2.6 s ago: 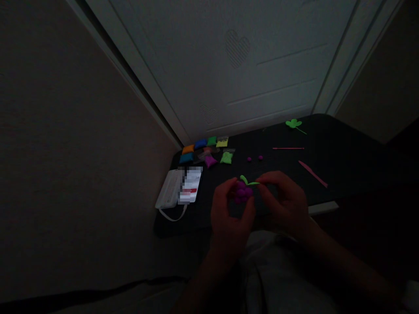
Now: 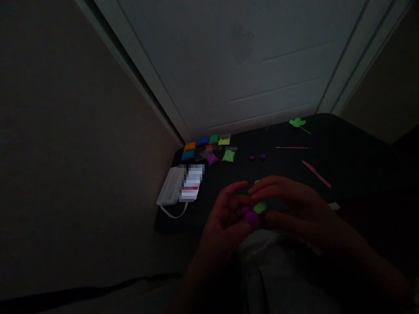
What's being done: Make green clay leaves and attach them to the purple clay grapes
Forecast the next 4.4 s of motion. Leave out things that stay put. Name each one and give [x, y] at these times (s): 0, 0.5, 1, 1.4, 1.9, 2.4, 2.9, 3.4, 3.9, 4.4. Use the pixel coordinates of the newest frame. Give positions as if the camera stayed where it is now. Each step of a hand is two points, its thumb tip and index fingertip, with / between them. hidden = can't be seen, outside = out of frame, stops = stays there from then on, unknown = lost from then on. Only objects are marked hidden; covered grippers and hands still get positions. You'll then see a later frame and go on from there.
purple clay grape bunch with a green leaf: [251, 217] [253, 221] [253, 220] [253, 219] [253, 219] [245, 204] [235, 187] stops
small green clay piece: [257, 181] [257, 181] [257, 181] [257, 181] [257, 181] [257, 181] [257, 181] [258, 182] [250, 195] [252, 198]
left hand: [251, 225]/[243, 186] [253, 231]/[248, 188] [254, 229]/[250, 190] [254, 226]/[250, 189] [255, 226]/[249, 189] [249, 210]/[236, 182] [240, 191]/[232, 177] [237, 188]/[229, 179] [248, 197]/[251, 200] [249, 198]/[252, 196]
right hand: [267, 218]/[254, 204] [266, 222]/[256, 215] [265, 221]/[254, 213] [265, 223]/[254, 216] [264, 221]/[257, 214] [267, 194]/[258, 179] [261, 186]/[257, 179] [260, 185]/[256, 181] [255, 203]/[248, 192] [255, 204]/[248, 195]

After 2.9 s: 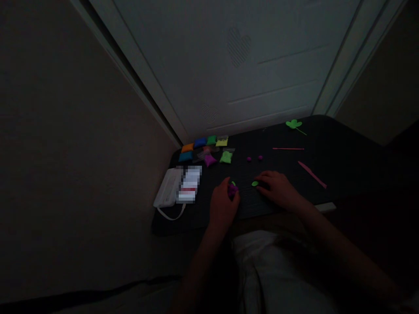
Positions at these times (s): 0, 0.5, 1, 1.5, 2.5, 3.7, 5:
small green clay piece: [255, 183] [255, 183] [246, 197] [248, 200] hidden [240, 208] [232, 205]
left hand: [237, 192]/[230, 178] [235, 189]/[227, 180] [245, 198]/[248, 201] [246, 199]/[249, 198] [249, 217]/[250, 213] [245, 206]/[247, 200] [241, 204]/[238, 203]
right hand: [259, 187]/[255, 180] [257, 186]/[254, 182] [252, 204]/[245, 193] [252, 205]/[245, 196] [261, 219]/[257, 212] [251, 210]/[247, 206] [255, 208]/[251, 204]

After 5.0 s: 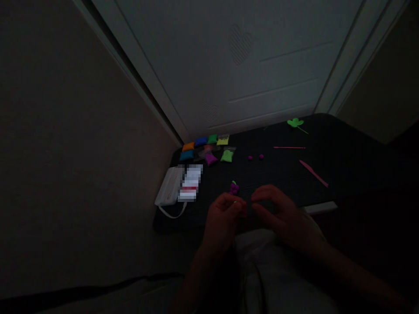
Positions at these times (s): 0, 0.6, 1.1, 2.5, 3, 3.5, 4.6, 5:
small green clay piece: [235, 202] [245, 207] [226, 205] hidden hidden [247, 213] hidden hidden
left hand: [242, 203]/[239, 202] [234, 195]/[244, 184] [208, 178]/[229, 166] [213, 194]/[211, 167] [212, 182]/[227, 162] [230, 197]/[223, 171] [217, 203]/[237, 166] [222, 205]/[239, 170]
right hand: [256, 206]/[252, 203] [248, 212]/[241, 206] [232, 235]/[221, 210] [205, 220]/[194, 176] [231, 203]/[224, 151] [246, 199]/[251, 143] [255, 202]/[253, 138] [236, 214]/[238, 158]

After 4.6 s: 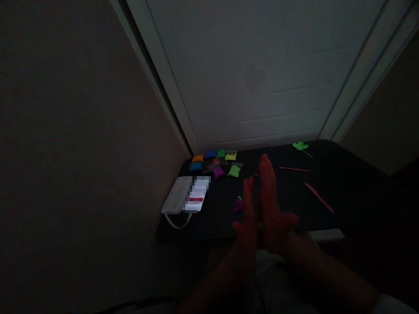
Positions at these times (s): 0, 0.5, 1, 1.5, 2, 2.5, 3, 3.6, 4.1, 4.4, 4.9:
small green clay piece: hidden hidden hidden hidden hidden [264, 229] [263, 225] [247, 220] [246, 216] [269, 199] [268, 200]
right hand: [271, 217]/[270, 162] [252, 227]/[256, 177] [244, 219]/[245, 180] [267, 210]/[250, 167] [283, 218]/[258, 168] [264, 210]/[277, 164] [277, 218]/[267, 167] [245, 199]/[240, 176] [250, 220]/[243, 216] [269, 202]/[266, 196] [270, 213]/[265, 199]

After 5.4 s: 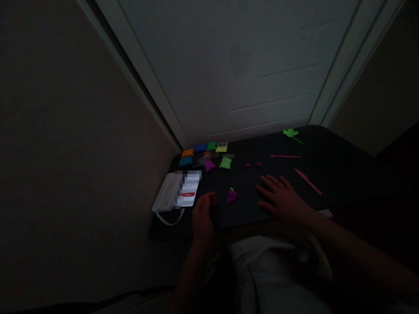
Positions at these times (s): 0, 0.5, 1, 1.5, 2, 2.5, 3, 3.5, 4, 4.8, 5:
left hand: [207, 196]/[213, 195] [208, 197]/[214, 195] [209, 197]/[215, 195] [211, 197]/[216, 196] [211, 198]/[216, 196] [212, 198]/[217, 196] [213, 198]/[217, 196] [214, 199]/[218, 197] [215, 200]/[220, 197] stops

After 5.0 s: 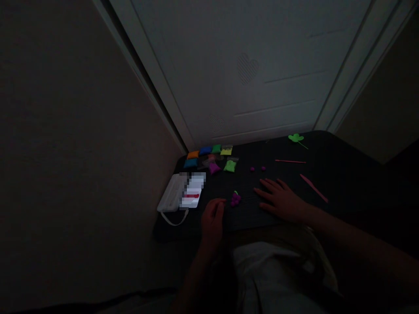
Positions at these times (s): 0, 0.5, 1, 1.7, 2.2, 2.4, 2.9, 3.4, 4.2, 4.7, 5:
small green clay piece: [263, 186] [262, 185] [262, 184] [257, 192] [256, 192] [256, 192] [256, 192] [256, 192] stops
right hand: [263, 204]/[256, 189] [264, 198]/[259, 184] [264, 198]/[259, 184] [263, 207]/[255, 190] [264, 201]/[258, 186] [263, 205]/[256, 189] [261, 209]/[254, 191] [262, 205]/[255, 188] [259, 207]/[252, 192] [264, 187]/[264, 187] [258, 191]/[259, 190]

